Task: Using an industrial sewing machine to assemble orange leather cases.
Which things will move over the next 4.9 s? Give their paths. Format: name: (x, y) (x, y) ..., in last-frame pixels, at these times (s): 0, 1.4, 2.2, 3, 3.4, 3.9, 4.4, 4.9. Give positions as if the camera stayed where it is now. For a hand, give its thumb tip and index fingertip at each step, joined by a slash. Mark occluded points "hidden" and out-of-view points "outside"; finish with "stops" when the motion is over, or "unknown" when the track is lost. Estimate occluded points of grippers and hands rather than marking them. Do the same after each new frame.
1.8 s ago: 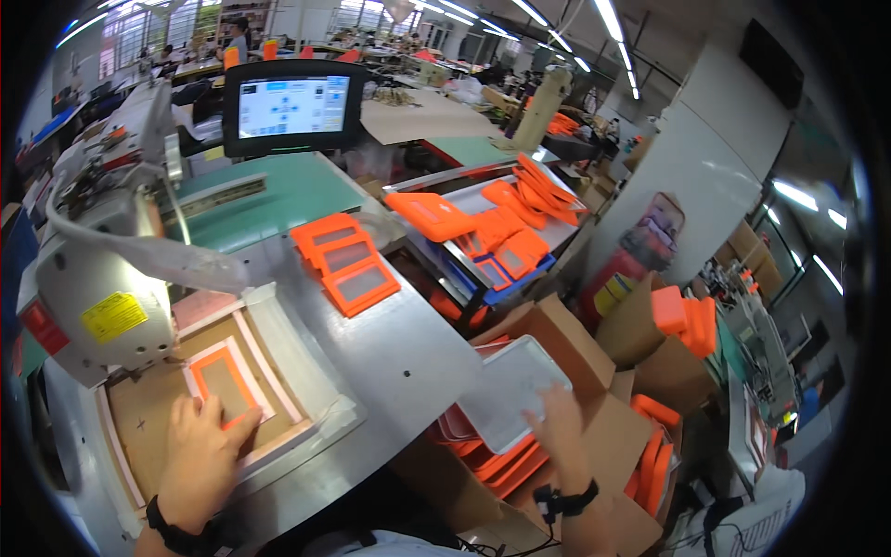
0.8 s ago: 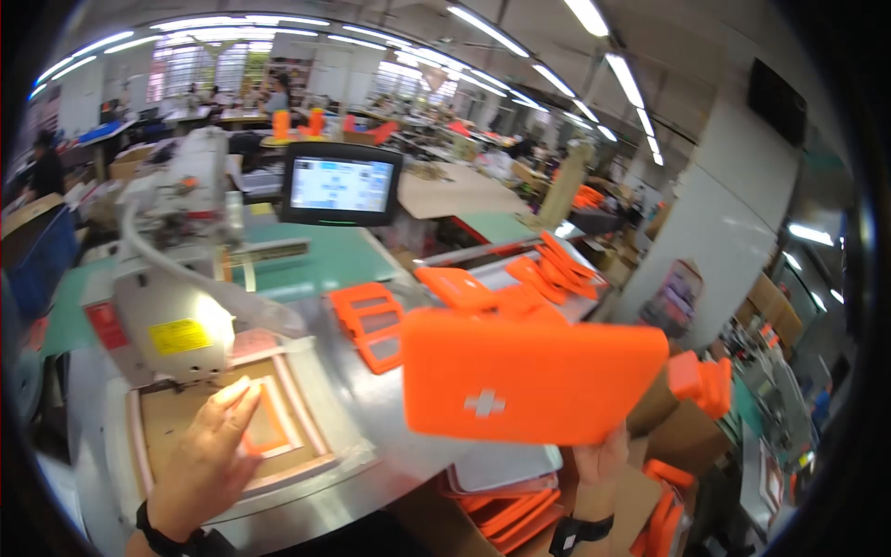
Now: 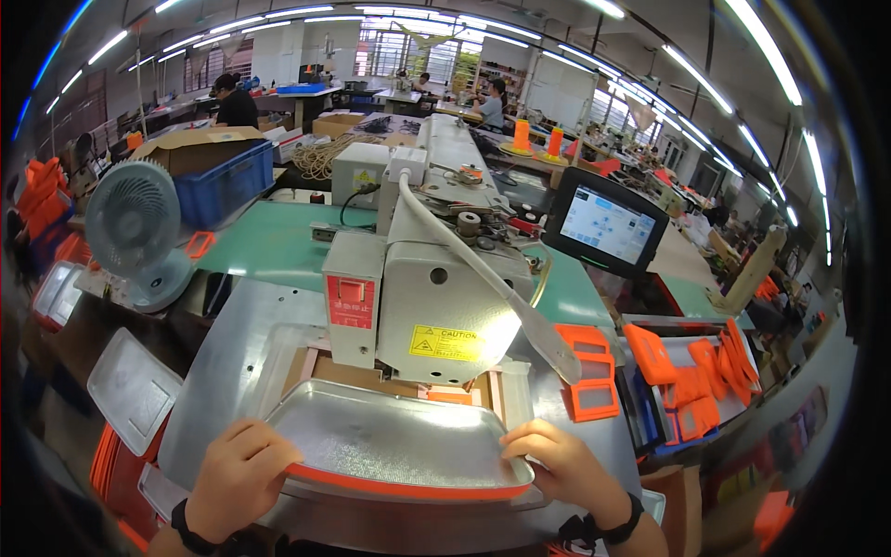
large orange case shell with silver lining: (397, 443) (402, 429) (396, 425) (408, 421) (412, 426) (404, 432) (399, 430) (391, 436)
left hand: (289, 465)/(294, 460) (388, 491)/(383, 451) (405, 475)/(415, 427) (409, 496)/(426, 454) (403, 498)/(417, 450) (406, 500)/(420, 453) (415, 492)/(435, 449) (419, 498)/(440, 453)
right hand: (518, 468)/(508, 458) (493, 490)/(486, 444) (490, 489)/(484, 449) (488, 454)/(489, 398) (497, 441)/(486, 400) (480, 459)/(483, 412) (500, 481)/(497, 401) (499, 491)/(499, 409)

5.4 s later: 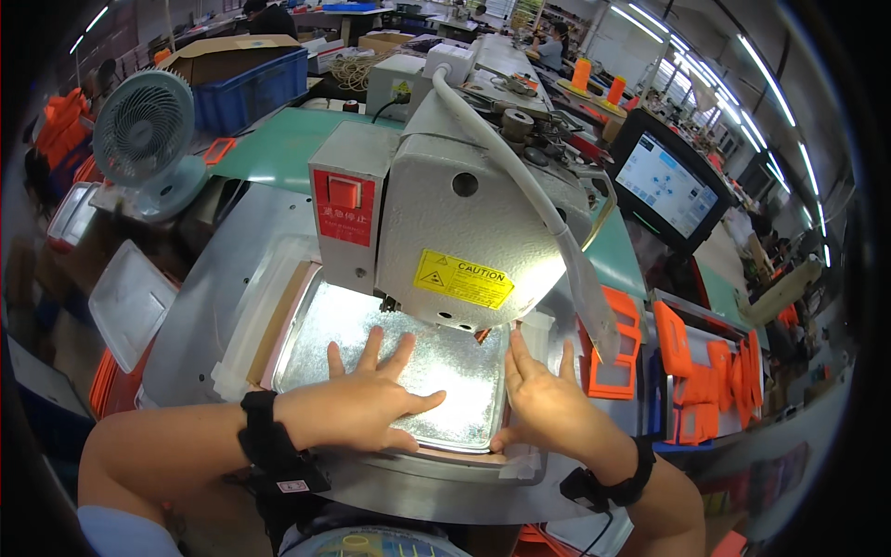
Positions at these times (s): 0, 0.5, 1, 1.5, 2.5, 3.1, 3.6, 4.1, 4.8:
large orange case shell with silver lining: (393, 373) (390, 372) (389, 371) (385, 368) (367, 360) (352, 339) (353, 327) (370, 322) (393, 343)
left hand: (408, 448)/(440, 400) (409, 449)/(438, 402) (413, 450)/(438, 401) (409, 449)/(434, 399) (390, 445)/(416, 395) (368, 419)/(398, 374) (375, 382)/(385, 346) (390, 359)/(390, 333) (421, 370)/(414, 334)
right hand: (494, 451)/(517, 351) (491, 453)/(514, 352) (494, 456)/(514, 355) (492, 452)/(513, 353) (475, 451)/(498, 353) (448, 434)/(478, 354) (458, 390)/(463, 334) (505, 347)/(477, 290) (507, 338)/(500, 305)

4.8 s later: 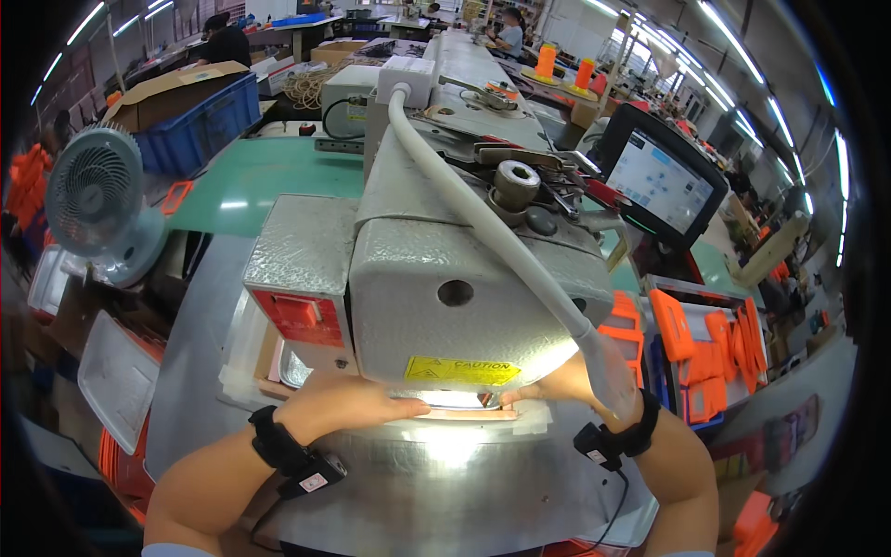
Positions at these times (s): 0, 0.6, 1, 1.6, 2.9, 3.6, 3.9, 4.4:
large orange case shell with silver lining: (390, 390) (405, 367) (403, 396) (400, 383) (145, 429) (191, 338) (144, 390) (136, 408)
orange window frame patch: hidden hidden hidden hidden hidden hidden (129, 424) (124, 489)
left hand: (423, 412)/(410, 372) (422, 428)/(407, 361) (328, 420)/(312, 368) (283, 414)/(284, 395) (182, 497)/(168, 462) (179, 443)/(179, 434) (135, 429)/(158, 393) (146, 430)/(183, 390)
right hand: (509, 371)/(497, 333) (498, 415)/(502, 329) (499, 446)/(523, 388) (505, 433)/(513, 379) (383, 506)/(365, 488) (471, 402)/(475, 408) (437, 452)/(430, 453) (437, 446)/(439, 454)

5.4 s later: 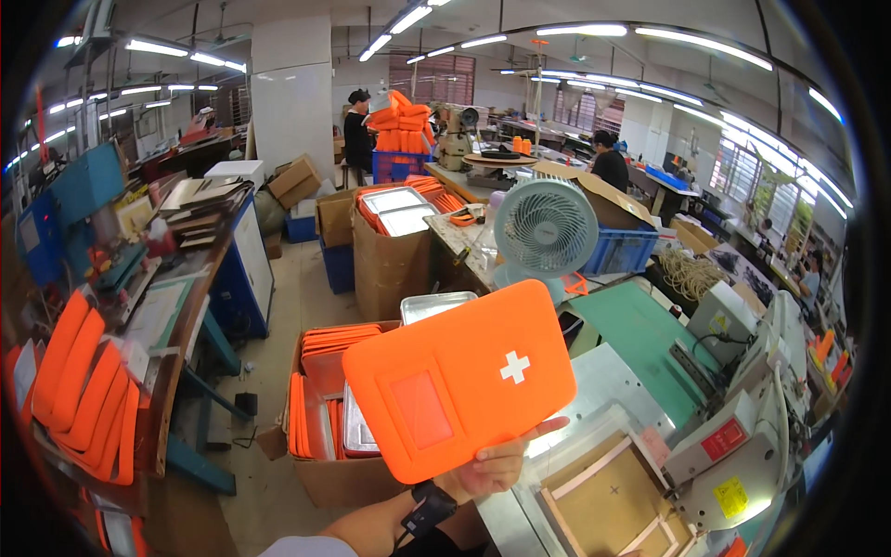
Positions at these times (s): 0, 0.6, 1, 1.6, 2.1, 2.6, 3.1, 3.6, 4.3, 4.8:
large orange case shell with silver lining: (459, 379) (467, 381) (375, 359) (456, 342) stops
orange window frame patch: (420, 409) (425, 415) (377, 403) hidden hidden hidden hidden hidden hidden hidden
small silver-lined case shell: (365, 421) (365, 421) (370, 416) (376, 410) stops
left hand: (509, 409)/(563, 422) (502, 413)/(551, 423) (413, 373)/(435, 367) (346, 397)/(343, 394) (350, 421)/(338, 402) (560, 538)/(615, 516) (617, 497)/(603, 509) (628, 429)/(637, 434) (605, 546)/(616, 546) (628, 525)/(628, 522)

